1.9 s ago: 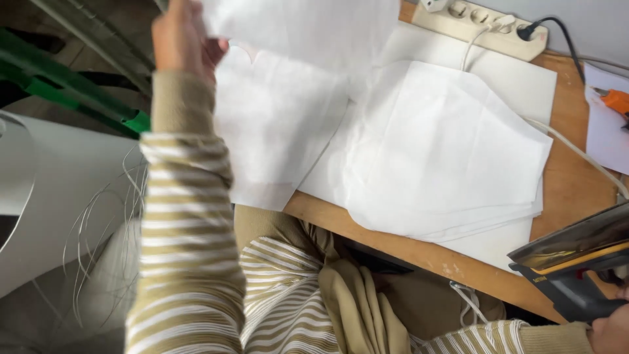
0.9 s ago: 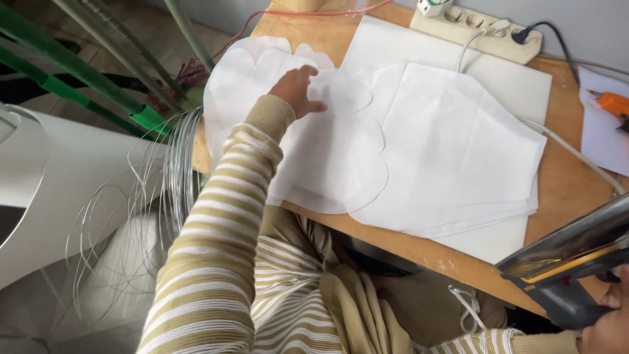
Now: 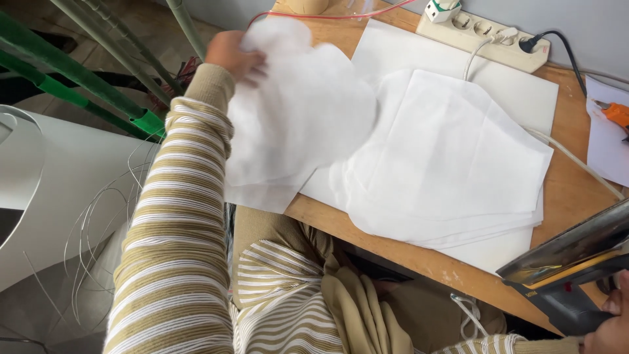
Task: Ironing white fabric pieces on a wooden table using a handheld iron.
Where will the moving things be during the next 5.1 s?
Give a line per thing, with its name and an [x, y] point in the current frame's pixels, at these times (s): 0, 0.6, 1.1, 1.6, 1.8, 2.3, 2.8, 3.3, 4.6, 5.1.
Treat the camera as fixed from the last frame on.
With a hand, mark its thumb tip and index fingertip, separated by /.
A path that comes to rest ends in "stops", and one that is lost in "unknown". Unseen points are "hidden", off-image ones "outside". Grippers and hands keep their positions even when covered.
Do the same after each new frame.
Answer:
grey and orange clothes iron: [572, 270] [564, 267] [565, 257] [597, 256] [594, 258] [585, 241] [463, 159] [437, 153] [469, 159] [500, 177]
white petal-shaped fabric piece: [295, 106] [277, 110] [269, 123] [257, 121] stops
white petal-shaped fabric piece: [450, 149] [450, 149] [450, 149] [450, 149] [442, 151] [441, 155] [414, 146] stops
left hand: [264, 58]/[264, 54] [242, 124]/[233, 63] [235, 140]/[220, 112] [382, 211]/[397, 190] [381, 190]/[385, 188] [395, 199]/[394, 208] [373, 169]/[368, 135] [391, 164]/[382, 127] [413, 125]/[409, 97] [414, 124]/[410, 94]
right hand: [621, 275]/[607, 307] [614, 274]/[601, 301] [606, 266]/[604, 268] outside [628, 255]/outside [609, 231]/outside [452, 136]/[486, 136] [432, 129]/[458, 125] [474, 130]/[503, 133] [506, 145]/[528, 160]

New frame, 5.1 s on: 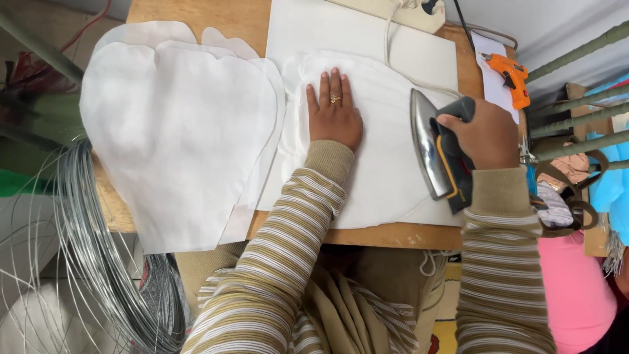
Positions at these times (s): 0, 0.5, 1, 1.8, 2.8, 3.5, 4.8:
grey and orange clothes iron: [442, 146] [454, 146] [434, 143] [422, 147] [471, 163] [447, 176] [451, 150]
left hand: [354, 107]/[343, 76] [391, 138]/[368, 87] [388, 141]/[367, 87] [361, 109]/[356, 82] [358, 106]/[356, 80] [352, 108]/[355, 80] [350, 112]/[354, 80]
right hand: [442, 116]/[461, 126] [454, 114]/[466, 118] [428, 115]/[454, 115] [422, 118]/[444, 129] [471, 136]/[500, 149] [445, 150]/[472, 162] [450, 118]/[472, 125]

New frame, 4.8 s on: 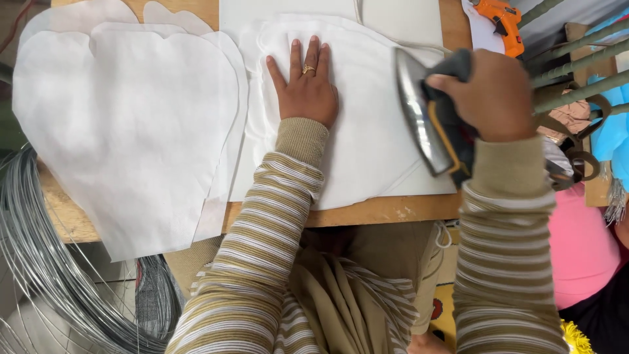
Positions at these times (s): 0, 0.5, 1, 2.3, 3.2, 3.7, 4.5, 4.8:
grey and orange clothes iron: [434, 113] [405, 95] [430, 97] [461, 113] [426, 108] [436, 114] [459, 113] [444, 114]
left hand: [322, 82]/[322, 45] [334, 80]/[322, 43] [340, 81]/[327, 44] [337, 81]/[326, 44] [318, 78]/[317, 45] [312, 81]/[316, 45] [313, 80]/[313, 44] [273, 69]/[280, 27]
right hand: [431, 77]/[456, 82] [403, 64]/[434, 71] [427, 68]/[458, 76] [461, 81]/[494, 94] [422, 77]/[459, 88] [436, 82]/[456, 80] [459, 81]/[488, 90] [444, 81]/[481, 92]

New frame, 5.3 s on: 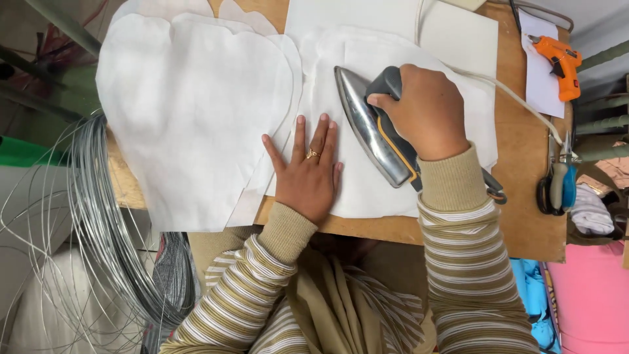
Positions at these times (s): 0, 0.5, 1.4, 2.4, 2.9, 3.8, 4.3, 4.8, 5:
grey and orange clothes iron: [383, 124] [434, 121] [421, 144] [399, 158] [362, 166] [383, 184] [390, 190] [378, 171] [376, 174]
left hand: [340, 162]/[333, 122] [338, 160]/[333, 122] [338, 167]/[330, 128] [272, 30]/outside [320, 70]/[346, 70] [326, 93]/[345, 76] [317, 83]/[332, 64] [319, 87]/[334, 70] [321, 88]/[335, 70]
right hand: [374, 97]/[408, 102] [431, 90]/[459, 95] [419, 123]/[450, 124] [385, 147]/[422, 136] [346, 170]/[376, 153] [378, 202]/[409, 188] [389, 199]/[413, 184] [373, 186]/[408, 170] [368, 180]/[406, 165]

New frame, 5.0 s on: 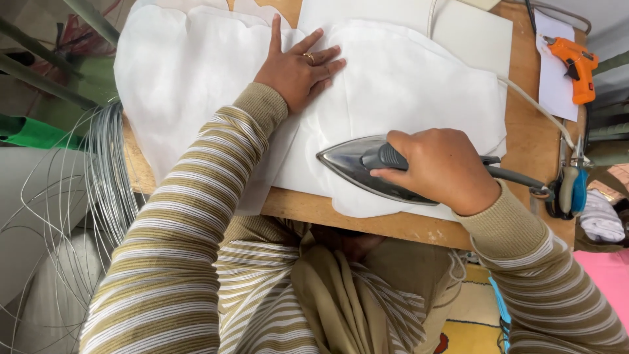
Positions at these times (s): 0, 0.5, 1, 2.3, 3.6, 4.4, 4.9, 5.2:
grey and orange clothes iron: [383, 167] [411, 176] [359, 114] [365, 96] [401, 119] [525, 188] [585, 219] [596, 232]
white petal-shaped fabric piece: [403, 110] [403, 110] [403, 110] [403, 110] [403, 110] [430, 132] [427, 125] [426, 122]
left hand: [331, 81]/[346, 64] [301, 39]/[317, 14] [343, 189]/[340, 173] [345, 189]/[338, 146] [346, 188]/[340, 145] [363, 194]/[360, 197] unknown
right hand: [375, 173]/[413, 159] [405, 176]/[439, 167] [347, 86]/[386, 85] [355, 63]/[386, 64] [390, 90]/[420, 90] [554, 169]/[586, 177] outside outside

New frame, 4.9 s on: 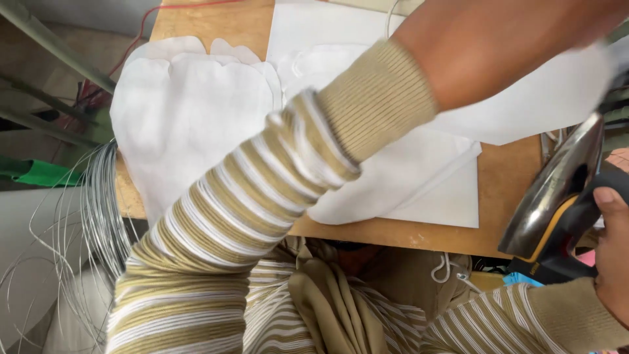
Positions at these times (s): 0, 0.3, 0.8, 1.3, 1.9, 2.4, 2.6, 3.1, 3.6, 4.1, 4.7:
grey and orange clothes iron: [560, 202] [579, 215] [575, 216] [447, 154] [338, 147] [346, 147] [354, 136] [328, 159] [349, 154] [330, 171] [330, 170]
white petal-shaped fabric piece: [372, 125] [376, 124] [382, 122] [280, 93] stops
right hand: [604, 190]/[603, 181] [624, 204]/[620, 191] [618, 211]/[623, 209] [444, 131]/[477, 127] [333, 120]/[357, 113] [335, 122]/[362, 109] [347, 111]/[373, 100] [322, 139]/[345, 132] [342, 132]/[367, 119] [328, 160]/[350, 149] [327, 160]/[349, 149]

